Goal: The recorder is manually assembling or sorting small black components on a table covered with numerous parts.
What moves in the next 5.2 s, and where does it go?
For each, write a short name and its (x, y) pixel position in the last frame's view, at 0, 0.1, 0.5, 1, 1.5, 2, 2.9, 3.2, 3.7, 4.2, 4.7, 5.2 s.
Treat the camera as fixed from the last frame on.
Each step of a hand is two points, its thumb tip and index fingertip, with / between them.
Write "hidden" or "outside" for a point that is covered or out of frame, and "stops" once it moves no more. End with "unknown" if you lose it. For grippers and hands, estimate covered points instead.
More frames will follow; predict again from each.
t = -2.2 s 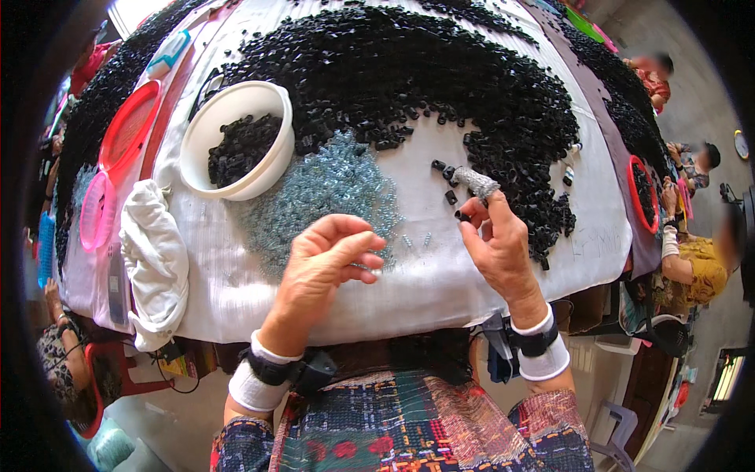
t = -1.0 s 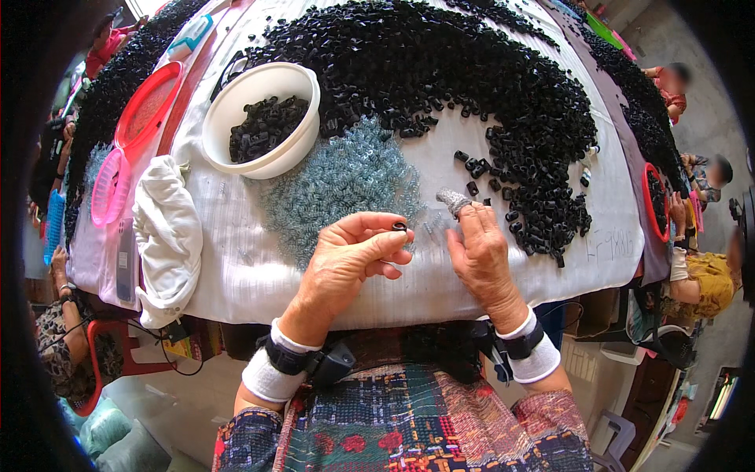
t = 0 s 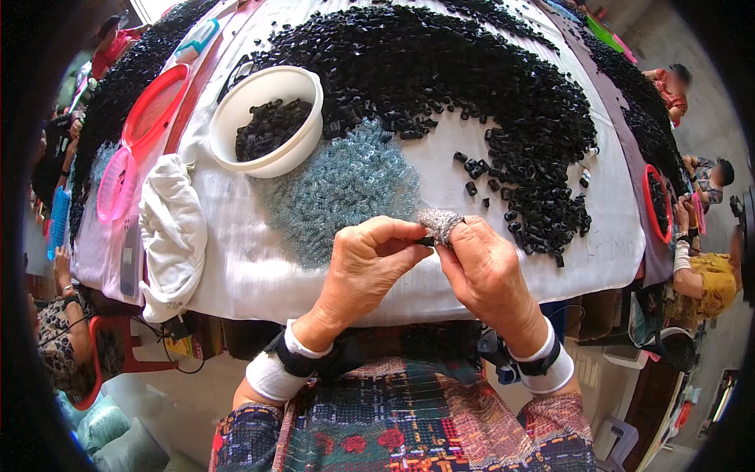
left hand: (427, 251)/(425, 232) (424, 252)/(422, 234) (428, 252)/(429, 238) (422, 248)/(420, 234) (424, 250)/(423, 236) (421, 244)/(421, 234) (418, 249)/(419, 242) (419, 245)/(418, 237) (428, 249)/(425, 237) (428, 242)/(425, 235) (422, 233)/(422, 230) (425, 241)/(425, 243)
right hand: (446, 254)/(445, 230) (445, 253)/(443, 230) (449, 244)/(451, 223) (446, 248)/(443, 231) (437, 245)/(438, 225) (478, 215)/(483, 194) (491, 209)/(491, 195) (488, 208)/(489, 195) (446, 235)/(457, 208) (442, 236)/(446, 217) (424, 248)/(438, 210) (422, 259)/(438, 240)

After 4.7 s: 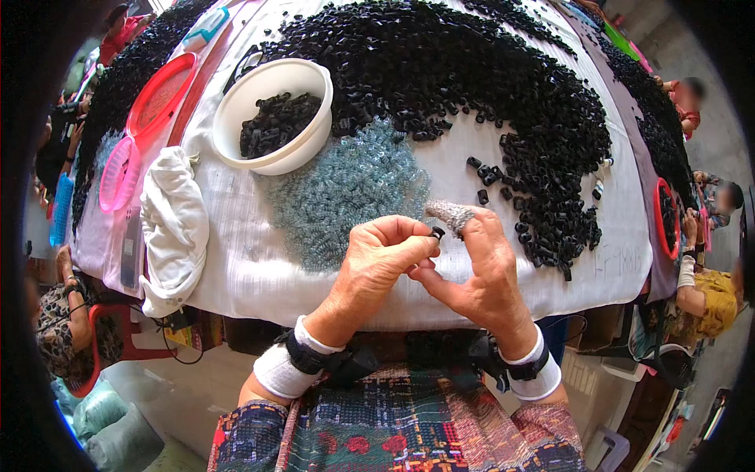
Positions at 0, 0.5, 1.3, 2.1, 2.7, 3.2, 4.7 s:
small black plastic cap: (435, 235) (439, 248) (429, 239) (431, 252) (275, 109) hidden hidden
left hand: (431, 241)/(432, 237) (434, 250)/(433, 251) (424, 243)/(426, 243) (430, 257)/(437, 261) (261, 119)/(291, 115) (294, 149)/(314, 138) (397, 252)/(402, 246)
right hand: (433, 256)/(450, 219) (429, 267)/(448, 249) (423, 256)/(440, 242) (427, 269)/(438, 248) (483, 220)/(486, 193) (518, 212)/(522, 189) (478, 212)/(472, 189)

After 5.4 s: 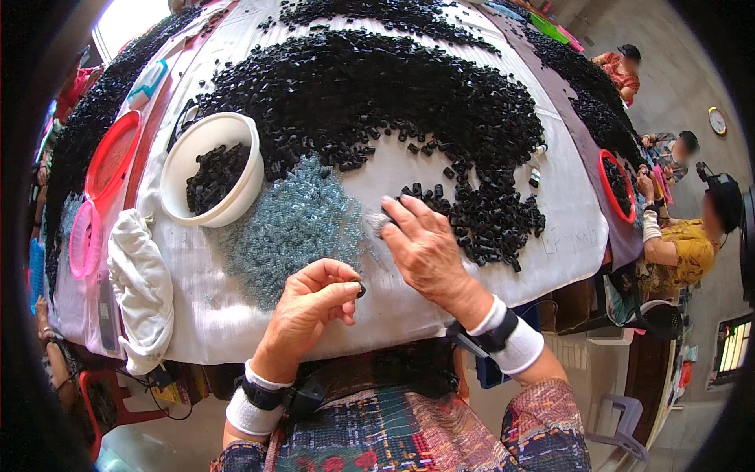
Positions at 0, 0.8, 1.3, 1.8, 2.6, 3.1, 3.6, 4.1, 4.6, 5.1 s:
small black plastic cap: (360, 290) (348, 283) (349, 277) (350, 280) (344, 266) (339, 266) (341, 271) (364, 272) (363, 265) (347, 267)
left hand: (353, 286)/(355, 277) (340, 286)/(340, 279) (342, 282)/(340, 272) (342, 287)/(338, 274) (334, 271)/(339, 259) (329, 274)/(333, 259) (332, 280)/(335, 264) (364, 286)/(361, 266) (355, 279)/(359, 263) (338, 279)/(343, 261)
right hand: (397, 242)/(386, 225) (414, 135)/(414, 119) (390, 189)/(389, 173) (404, 235)/(390, 218) (427, 226)/(422, 212) (413, 252)/(404, 238) (390, 256)/(383, 235) (382, 275)/(371, 258) (406, 240)/(395, 219) (429, 226)/(424, 216)

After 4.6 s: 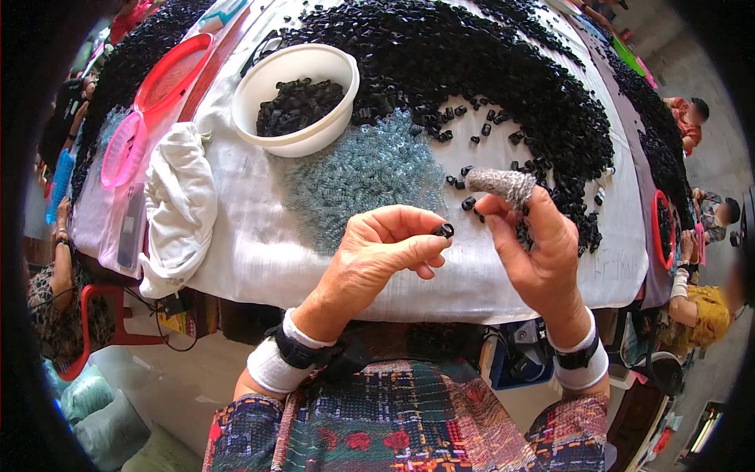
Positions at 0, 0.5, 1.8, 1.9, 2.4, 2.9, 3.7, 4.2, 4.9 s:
small black plastic cap: (445, 230) (426, 228) (451, 232) (452, 232) (444, 226) (440, 205) (447, 228) (456, 231) (410, 155)
small black plastic insert: hidden hidden (472, 219) (465, 221) (448, 218) (441, 200) (450, 231) (458, 234) hidden
left hand: (435, 242)/(440, 227) (415, 238)/(423, 221) (443, 246)/(446, 229) (444, 246)/(446, 229) (438, 234)/(440, 222) (430, 205)/(436, 204) (437, 215)/(441, 211) (444, 219)/(450, 224) (395, 166)/(417, 167)
right hand: (495, 215)/(494, 192) (503, 211)/(502, 199) (486, 222)/(491, 191) (478, 222)/(484, 192) (462, 214)/(464, 192) (455, 201)/(457, 184) (437, 234)/(455, 197) (448, 236)/(463, 208) (484, 199)/(497, 167)

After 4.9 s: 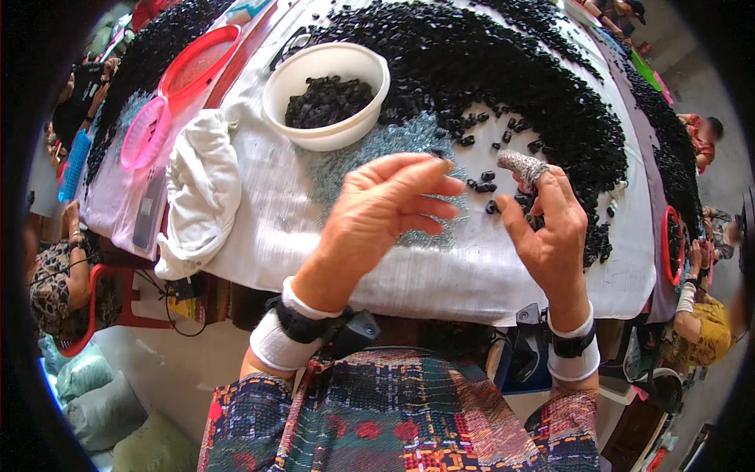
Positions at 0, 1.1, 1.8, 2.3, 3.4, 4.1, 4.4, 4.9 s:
small black plastic cap: hidden (479, 201) (440, 199) (427, 200) (425, 207) (453, 219) (463, 224) (472, 223)
left hand: (423, 164)/(442, 167) (445, 183)/(448, 182) (430, 202)/(439, 189) (417, 202)/(427, 195) (418, 210)/(426, 202) (451, 229)/(452, 216) (460, 236)/(459, 219) (466, 233)/(469, 221)
right hand: (503, 202)/(517, 172) (489, 214)/(490, 182) (532, 192)/(532, 178) (500, 186)/(496, 168) (510, 210)/(513, 191) (490, 223)/(490, 198) (487, 225)/(487, 207) (510, 209)/(511, 187)

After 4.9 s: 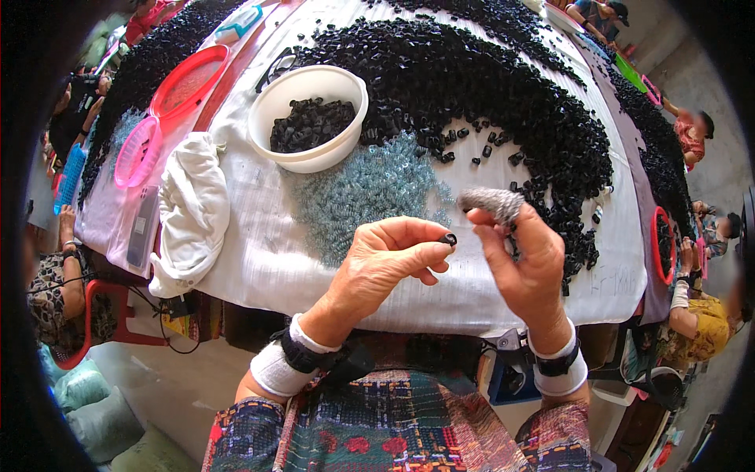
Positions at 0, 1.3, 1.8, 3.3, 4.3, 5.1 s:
small black plastic cap: (448, 240) (421, 228) (423, 231) (441, 242) (441, 235) (439, 247)
left hand: (442, 250)/(446, 238) (407, 233)/(417, 223) (413, 238)/(419, 226) (439, 249)/(438, 243) (437, 237)/(438, 235) (429, 239)/(434, 239)
right hand: (485, 224)/(484, 203) (478, 217)/(483, 205) (475, 222)/(475, 209) (457, 243)/(452, 226) (437, 256)/(447, 216) (432, 255)/(449, 239)

